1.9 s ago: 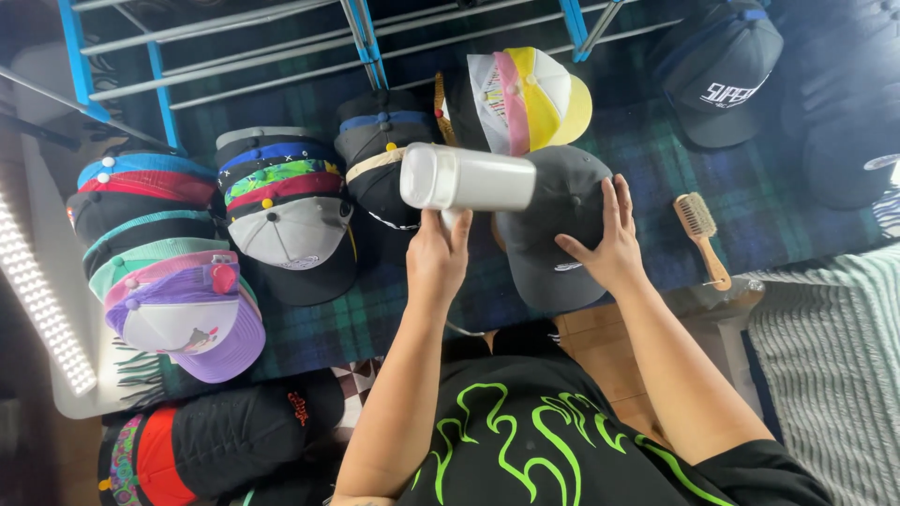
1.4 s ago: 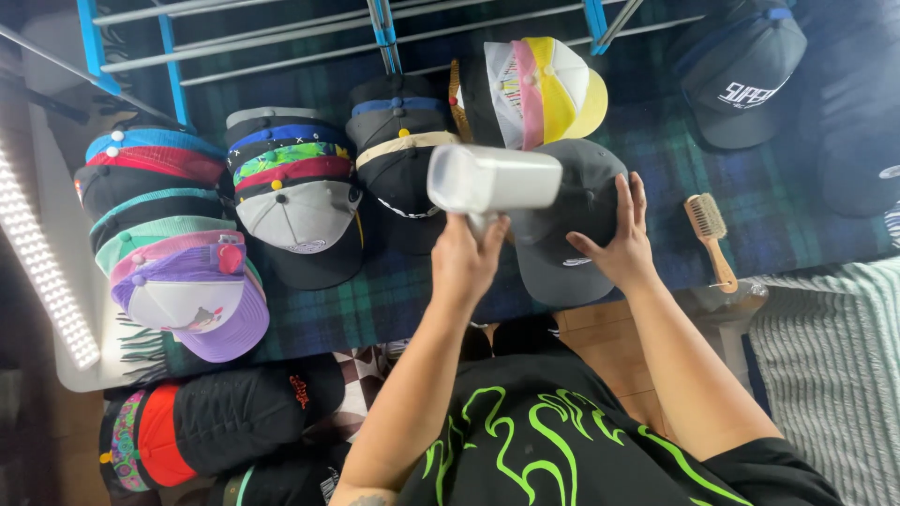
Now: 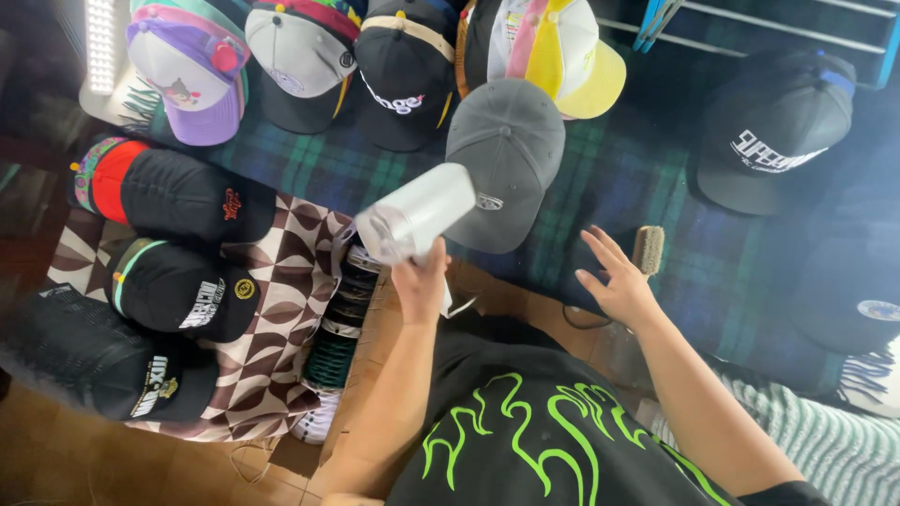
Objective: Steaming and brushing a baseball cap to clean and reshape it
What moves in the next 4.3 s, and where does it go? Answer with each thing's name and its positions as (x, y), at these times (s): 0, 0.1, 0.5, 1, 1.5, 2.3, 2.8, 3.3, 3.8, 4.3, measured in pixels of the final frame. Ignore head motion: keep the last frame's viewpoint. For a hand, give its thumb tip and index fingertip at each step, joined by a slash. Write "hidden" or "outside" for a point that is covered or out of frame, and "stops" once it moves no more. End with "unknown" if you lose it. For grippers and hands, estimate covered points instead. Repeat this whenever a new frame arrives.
white handheld steamer: (418, 219) (434, 237) (588, 223) (518, 254) (421, 218) (401, 175) (407, 175) (530, 254) (572, 235) (410, 195)
left hand: (441, 238)/(442, 251) (459, 256)/(442, 248) (571, 248)/(588, 220) (497, 278)/(518, 252) (444, 239)/(413, 224) (424, 194)/(395, 188) (429, 195)/(402, 185) (529, 284)/(498, 241) (564, 265)/(544, 211) (434, 223)/(414, 213)
right hand: (576, 276)/(584, 233) (592, 288)/(598, 251) (578, 311)/(584, 279) (582, 326)/(583, 289) (581, 321)/(581, 285) (585, 321)/(585, 289) (578, 329)/(576, 298) (581, 329)/(578, 298) stops

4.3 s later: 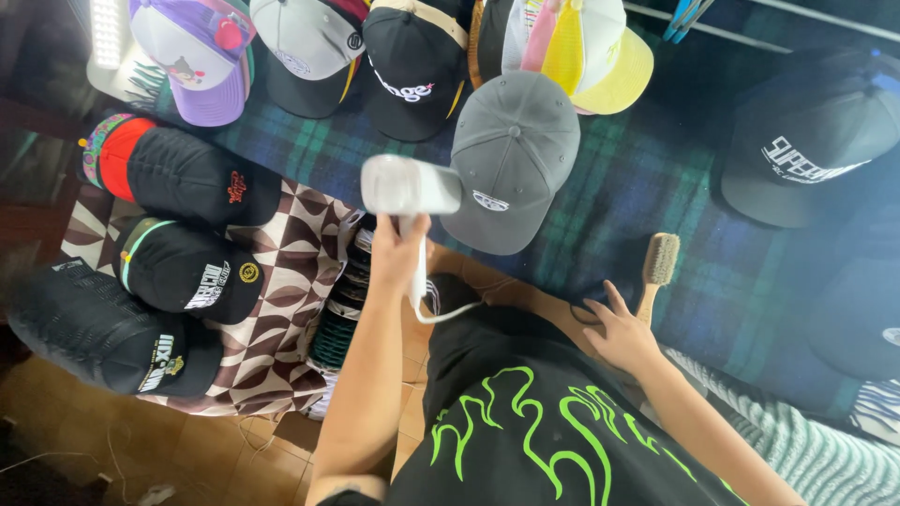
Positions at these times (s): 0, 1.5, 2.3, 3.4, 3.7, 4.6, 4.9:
white handheld steamer: (409, 191) (592, 237) (402, 162) (587, 248) (554, 257) (415, 216) (405, 186)
left hand: (433, 222)/(413, 210) (579, 271)/(564, 213) (426, 188)/(409, 182) (573, 279)/(568, 227) (543, 293)/(527, 235) (412, 233)/(427, 231) (402, 204)/(418, 204)

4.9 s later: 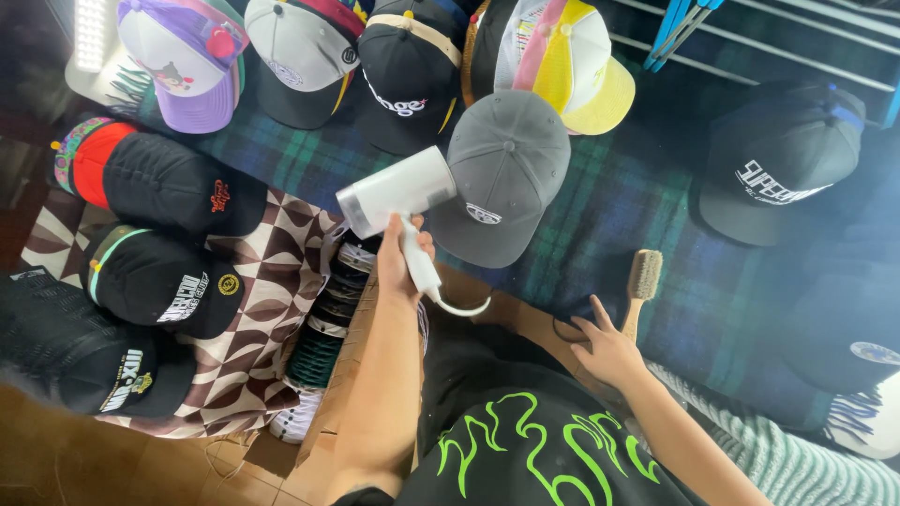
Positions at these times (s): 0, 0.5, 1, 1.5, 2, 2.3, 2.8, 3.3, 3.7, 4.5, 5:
white handheld steamer: (399, 197) (402, 196) (473, 270) (569, 252) (612, 256) (614, 226) (607, 216) (602, 211) stops
gray baseball cap with white logo: (502, 177) (502, 177) (502, 177) (502, 177) (502, 177) (502, 177) (502, 177) (494, 169) (495, 170) (505, 166) (624, 118)
left hand: (395, 215)/(411, 215) (405, 217)/(412, 215) (471, 294)/(454, 268) (541, 274)/(571, 249) (616, 301)/(598, 247) (611, 270)/(595, 233) (422, 204)/(425, 198) (448, 212)/(452, 203) (444, 197)/(452, 192) (455, 201)/(462, 192) (457, 62)/(456, 33)
right hand: (574, 349)/(573, 320) (574, 349)/(573, 321) (580, 353)/(572, 321) (568, 346)/(571, 317) (547, 329)/(555, 319) (560, 296)/(575, 288) (562, 266)/(583, 268) (546, 257)/(584, 249) (504, 261)/(516, 254) (508, 260)/(518, 247) (652, 208)/(653, 210)

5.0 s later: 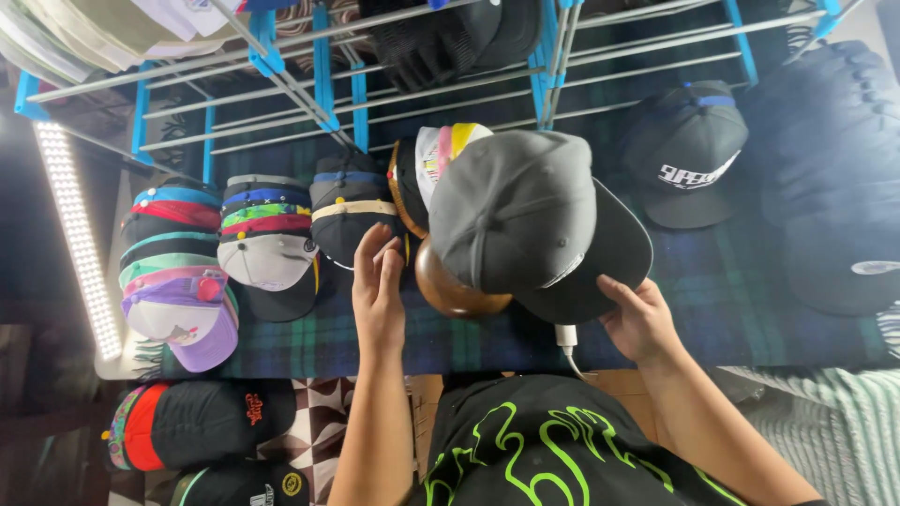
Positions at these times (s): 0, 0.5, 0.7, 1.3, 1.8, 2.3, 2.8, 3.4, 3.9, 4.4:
gray baseball cap with white logo: (534, 225) (604, 268) (570, 305) (620, 299) (716, 202) (700, 177) (697, 171) (691, 176) stops
black cap with white 'range' lettering: (352, 250) (352, 250) (352, 250) (352, 250) (352, 250) (352, 250) (352, 250) (352, 250) (352, 250) (379, 244)
left hand: (390, 252)/(380, 230) (497, 252)/(542, 255) (496, 288)/(546, 287) (555, 313)/(572, 280) (656, 202)/(647, 194) (652, 187)/(634, 186) (668, 197)/(638, 179) (419, 229)/(424, 224) (343, 280)/(331, 279) (348, 278)/(346, 274)
right hand: (599, 273)/(600, 275) (656, 285)/(673, 277) (612, 303)/(625, 290) (669, 333)/(674, 325) (737, 252)/(744, 247) (713, 224)/(711, 232) (706, 221)/(693, 240) (567, 286)/(557, 290) (376, 294)/(391, 277) (405, 268)/(423, 268)

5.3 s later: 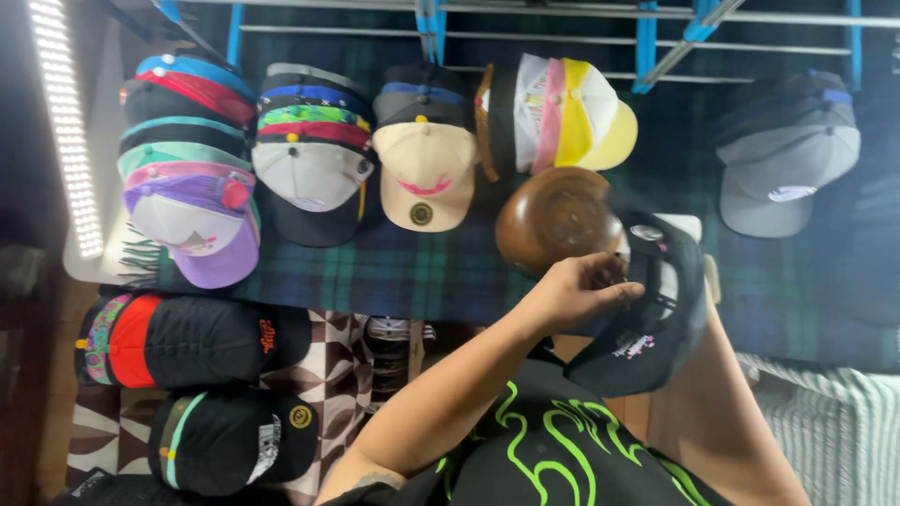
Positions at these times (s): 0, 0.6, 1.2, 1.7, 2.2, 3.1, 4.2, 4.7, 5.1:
black cap with white 'range' lettering: (647, 309) (624, 244) (566, 250) (560, 247) (564, 244) (552, 251) stops
wooden bristle brush: (712, 281) (712, 281) (712, 281) (712, 281) (712, 281) (712, 281) (715, 226) (625, 167) (557, 247)
left hand: (643, 292)/(624, 285) (570, 199)/(566, 203) (552, 172)/(541, 173) (501, 168)/(505, 162) (541, 190)/(539, 173) (524, 291)/(498, 247) (528, 294)/(504, 268) (526, 295)/(502, 269) (520, 298)/(497, 272)
right hand: (640, 243)/(632, 227) (685, 242)/(678, 231) (608, 307)/(611, 301) (638, 281)/(654, 261) (613, 216)/(619, 194) (582, 288)/(591, 281) (726, 267)/(723, 235) (632, 192)/(677, 201) (604, 258)/(565, 249)

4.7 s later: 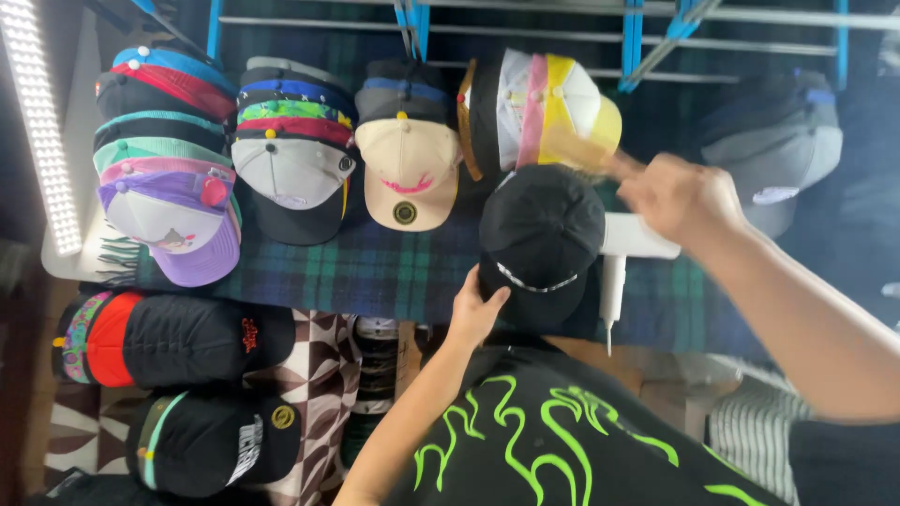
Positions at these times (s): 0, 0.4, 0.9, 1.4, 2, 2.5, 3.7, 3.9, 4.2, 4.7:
black cap with white 'range' lettering: (540, 245) (542, 246) (542, 247) (545, 259) (542, 243) (533, 248) (523, 240) (526, 245) stops
wooden bristle brush: (602, 160) (535, 241) (549, 167) (468, 179) (541, 148) (620, 330) (629, 160) (590, 226) (551, 238) (544, 235)
left hand: (508, 290)/(485, 264) (501, 293)/(480, 267) (503, 293)/(484, 270) (507, 293)/(492, 283) (501, 295)/(486, 289) (504, 289)/(487, 281) (513, 280)/(491, 266) (508, 282)/(489, 272) (505, 290)/(488, 278) (505, 292)/(489, 280)
right hand: (610, 185)/(654, 195) (581, 252)/(542, 243) (574, 184)/(582, 180) (478, 182)/(499, 184) (554, 143)/(543, 142) (629, 366)/(632, 340) (638, 193)/(636, 181) (609, 250)/(606, 251) (583, 259)/(573, 263) (597, 247)/(575, 251)

